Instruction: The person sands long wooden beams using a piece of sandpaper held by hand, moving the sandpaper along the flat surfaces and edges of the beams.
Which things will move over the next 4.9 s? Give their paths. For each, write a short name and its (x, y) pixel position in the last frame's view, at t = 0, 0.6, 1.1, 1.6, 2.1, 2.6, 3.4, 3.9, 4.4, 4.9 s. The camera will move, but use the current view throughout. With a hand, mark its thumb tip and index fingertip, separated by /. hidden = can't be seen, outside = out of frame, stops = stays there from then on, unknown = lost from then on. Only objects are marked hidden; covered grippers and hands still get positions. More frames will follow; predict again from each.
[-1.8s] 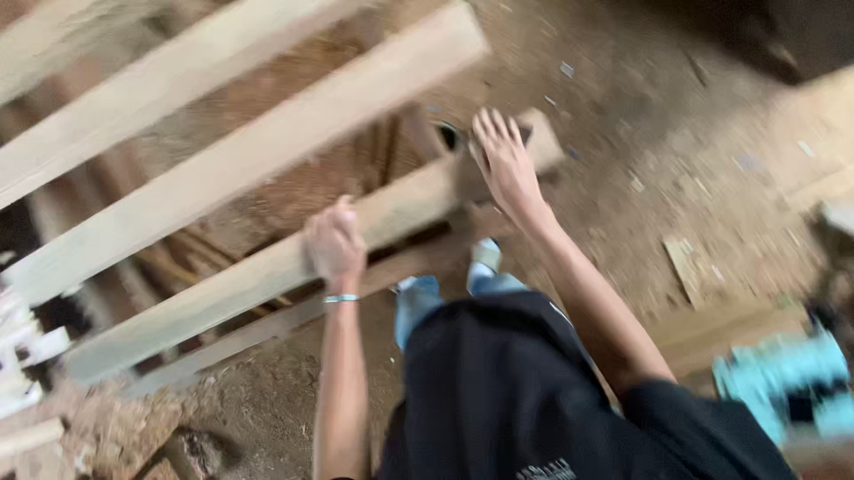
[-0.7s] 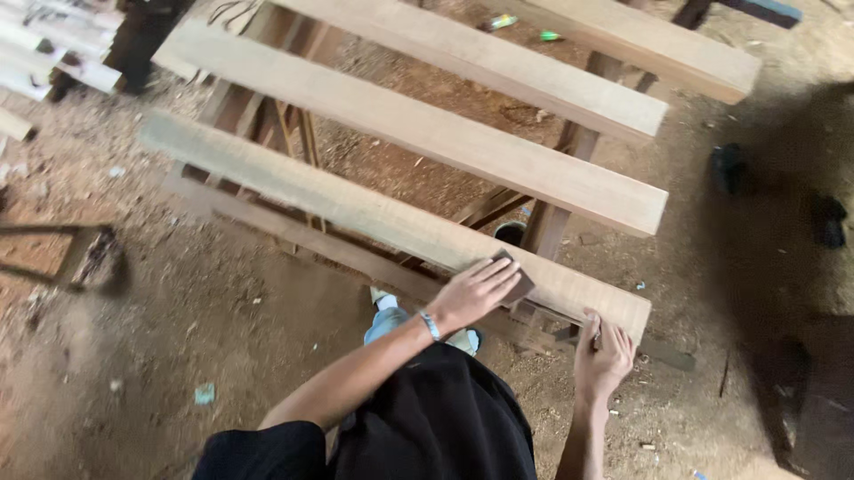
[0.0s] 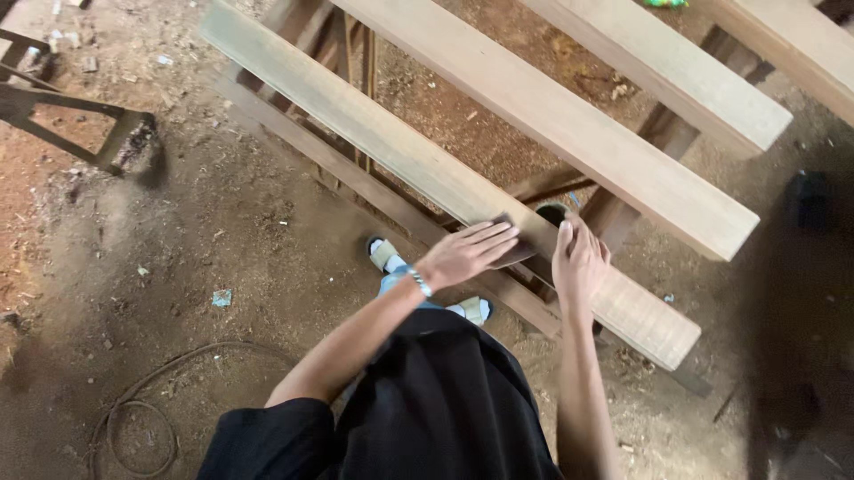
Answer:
dark piece of sandpaper: (507, 240) (426, 174) (418, 179) (390, 137) (279, 57) (360, 125) (326, 86) (311, 63) (422, 166) (468, 195)
long wooden beam with grey streaks: (440, 180) (428, 191) (471, 192) (457, 188) (449, 175) (454, 173) (460, 175) (483, 203) (488, 224) (488, 224)
left hand: (494, 247)/(513, 233) (440, 190)/(438, 162) (419, 202)/(434, 183) (395, 160)/(401, 136) (300, 70)/(297, 46) (362, 148)/(369, 124) (319, 109)/(335, 87) (327, 63)/(330, 48) (425, 201)/(443, 168) (479, 227)/(494, 198)
right hand: (569, 225)/(569, 219) (556, 230)/(553, 241) (547, 197)/(546, 208) (543, 193)/(551, 201) (551, 185)/(560, 195) (548, 178)/(555, 187) (557, 190)/(560, 202) (541, 183)/(542, 202) (545, 193)/(548, 195) (617, 383)/(631, 381)

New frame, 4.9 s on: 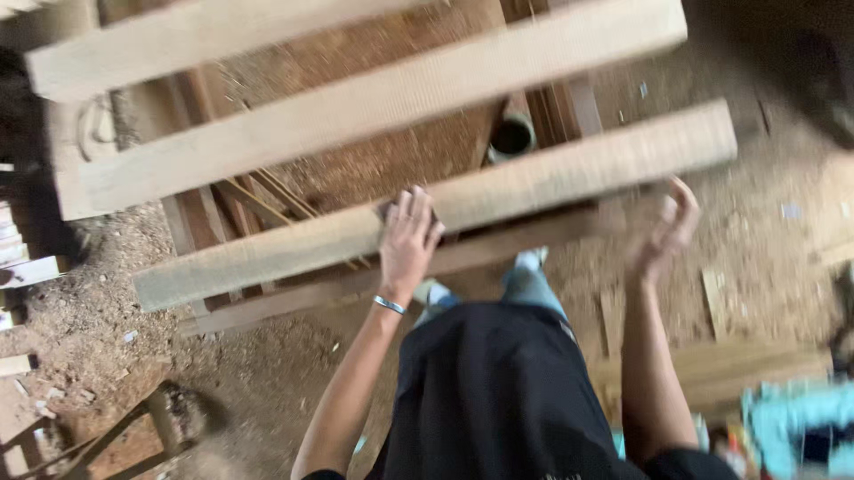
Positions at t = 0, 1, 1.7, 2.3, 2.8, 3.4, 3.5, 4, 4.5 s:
dark piece of sandpaper: (404, 211) (580, 173) (644, 134) (690, 135) (729, 95) (704, 98) (705, 103) (701, 61) (725, 39)
long wooden beam with grey streaks: (447, 207) (439, 227) (469, 199) (470, 194) (462, 205) (427, 209) (425, 209) (431, 184) (445, 174)
left hand: (439, 220)/(422, 189) (499, 174)/(488, 156) (506, 161)/(502, 156) (504, 162)/(501, 160) (499, 169)/(492, 167) (546, 204)/(505, 151) (543, 202)/(503, 149) (534, 164)/(491, 149) (491, 180)/(480, 144)
right hand: (661, 197)/(667, 182) (545, 180)/(557, 141) (605, 151)/(650, 105) (667, 153)/(680, 124) (718, 99)/(745, 74) (698, 107)/(719, 76) (700, 107)/(716, 76) (718, 49)/(708, 42) (749, 29)/(738, 17)

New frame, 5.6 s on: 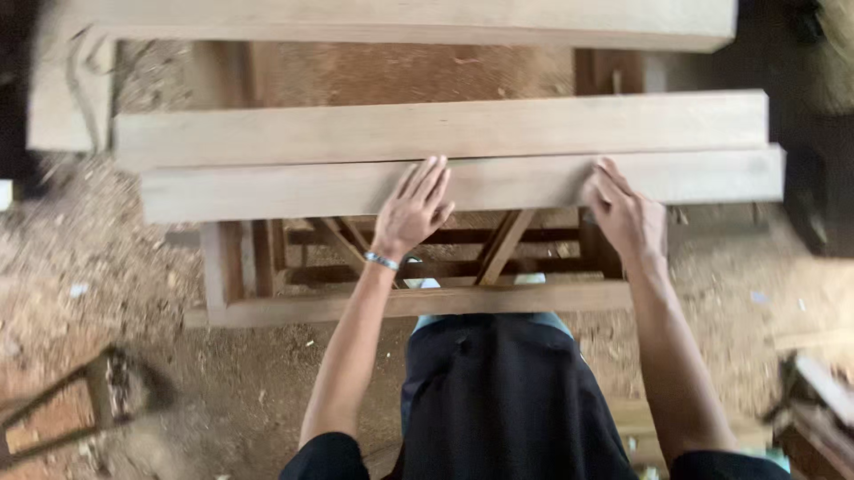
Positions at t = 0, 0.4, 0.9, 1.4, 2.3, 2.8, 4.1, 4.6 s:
long wooden beam with grey streaks: (464, 184) (469, 183) (474, 194) (489, 190) (459, 128) (474, 114) stops
long pale wooden beam: (443, 131) (448, 130) (446, 141) (461, 142) (443, 81) (457, 73) stops
long pale wooden beam: (407, 19) (407, 19) (407, 19) (407, 19) (407, 8) (406, 9) outside (393, 4)
left hand: (456, 203)/(448, 163) (460, 218)/(449, 152) (474, 220)/(457, 152) (465, 220)/(446, 154) (434, 166)/(414, 88) (399, 39)/(390, 20) outside (321, 33)/outside
right hand: (591, 185)/(599, 166) (580, 209)/(608, 170) (583, 208)/(599, 172) (577, 208)/(590, 163) (550, 149)/(570, 103) (496, 281)/(499, 290) (510, 256)/(512, 269) (495, 262)/(494, 268)

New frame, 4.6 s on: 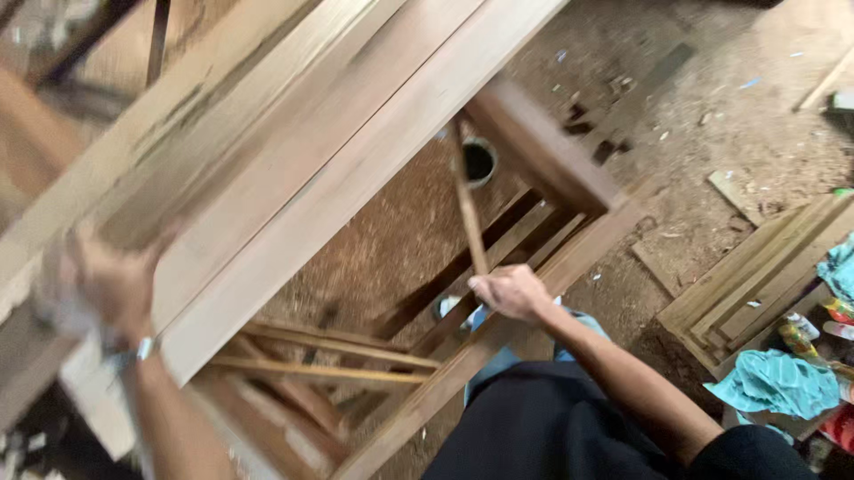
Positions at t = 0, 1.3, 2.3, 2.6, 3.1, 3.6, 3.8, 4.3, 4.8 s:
dark piece of sandpaper: hidden hidden (525, 288) (533, 290) (591, 276) (611, 317) (592, 323) (637, 299) (594, 335)
long pale wooden beam: (213, 160) (401, 316) (444, 276) (448, 272) (404, 257) (373, 263) (373, 265) (381, 264) (395, 257)
left hand: (178, 236)/(98, 233) (403, 348)/(367, 337) (433, 344)/(373, 301) (431, 337)/(376, 303) (368, 307)/(348, 317) (300, 306)/(301, 336) (311, 296)/(308, 332) (365, 307)/(339, 301) (412, 319)/(348, 285)
right hand: (476, 284)/(482, 285) (508, 266)/(476, 258) (507, 278)/(497, 255) (508, 278)/(502, 256) (565, 252)/(560, 242) (603, 259)/(537, 276) (585, 258)/(542, 303) (704, 260)/(623, 245) (629, 271)/(580, 312)

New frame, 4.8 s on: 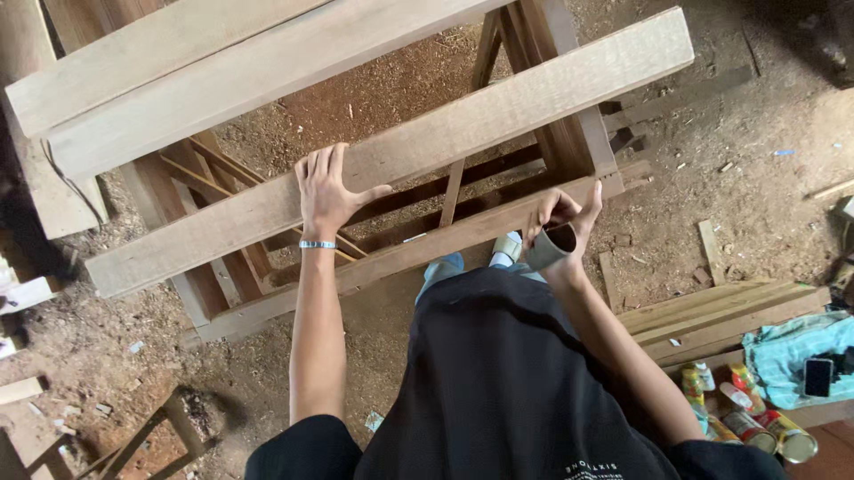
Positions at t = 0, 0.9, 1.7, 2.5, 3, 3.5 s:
dark piece of sandpaper: (550, 247) (520, 206) (497, 177) (376, 190) (487, 139) (404, 146)
long pale wooden beam: (394, 153) (367, 158) (367, 158) (406, 172) (402, 178) (392, 175)
left hand: (390, 194)/(342, 144) (531, 230)/(505, 199) (455, 234)/(434, 203) (282, 202)/(279, 189) (280, 194)/(277, 185) (271, 193)/(270, 182)
right hand: (603, 192)/(545, 223) (559, 163)/(520, 188) (498, 177)/(487, 163) (390, 196)/(372, 190) (474, 141)/(474, 124) (382, 174)/(398, 135)

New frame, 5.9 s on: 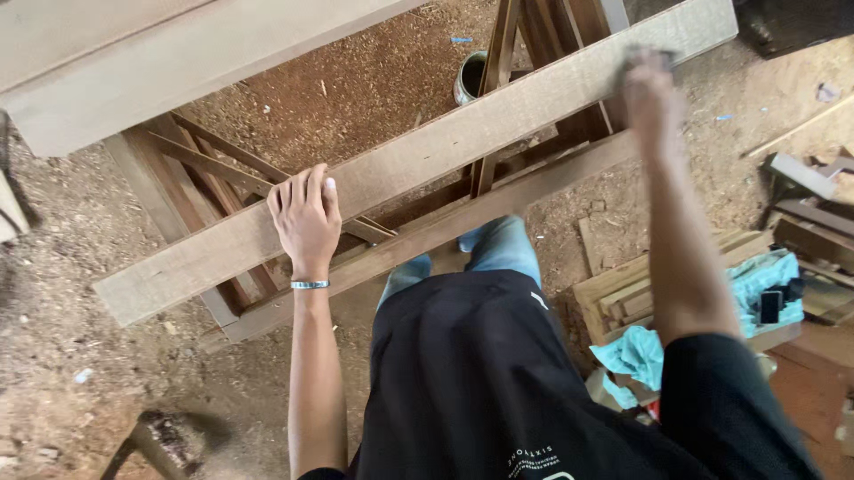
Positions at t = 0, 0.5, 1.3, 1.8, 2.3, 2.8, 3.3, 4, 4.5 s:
dark piece of sandpaper: (646, 64) (456, 150) (566, 79) outside (713, 42) (563, 117) (635, 21) (616, 62) (707, 16)
long pale wooden beam: (420, 156) (458, 149) (480, 136) (484, 125) (484, 122) (474, 139) (474, 122) stops
left hand: (329, 180)/(322, 165) (365, 140)/(363, 148) (430, 102)/(418, 133) (431, 89)/(417, 124) (424, 86)/(412, 120) (424, 84)/(414, 119) (420, 81)/(412, 114) (424, 83)/(412, 114) (423, 94)/(408, 122)
right hand: (639, 62)/(646, 65) (454, 170)/(443, 143) (564, 104)/(562, 75) (685, 46)/(687, 16) (711, 74)/(691, 64) (581, 138)/(564, 109) (627, 54)/(625, 25) (613, 84)/(609, 61) (692, 42)/(692, 12)

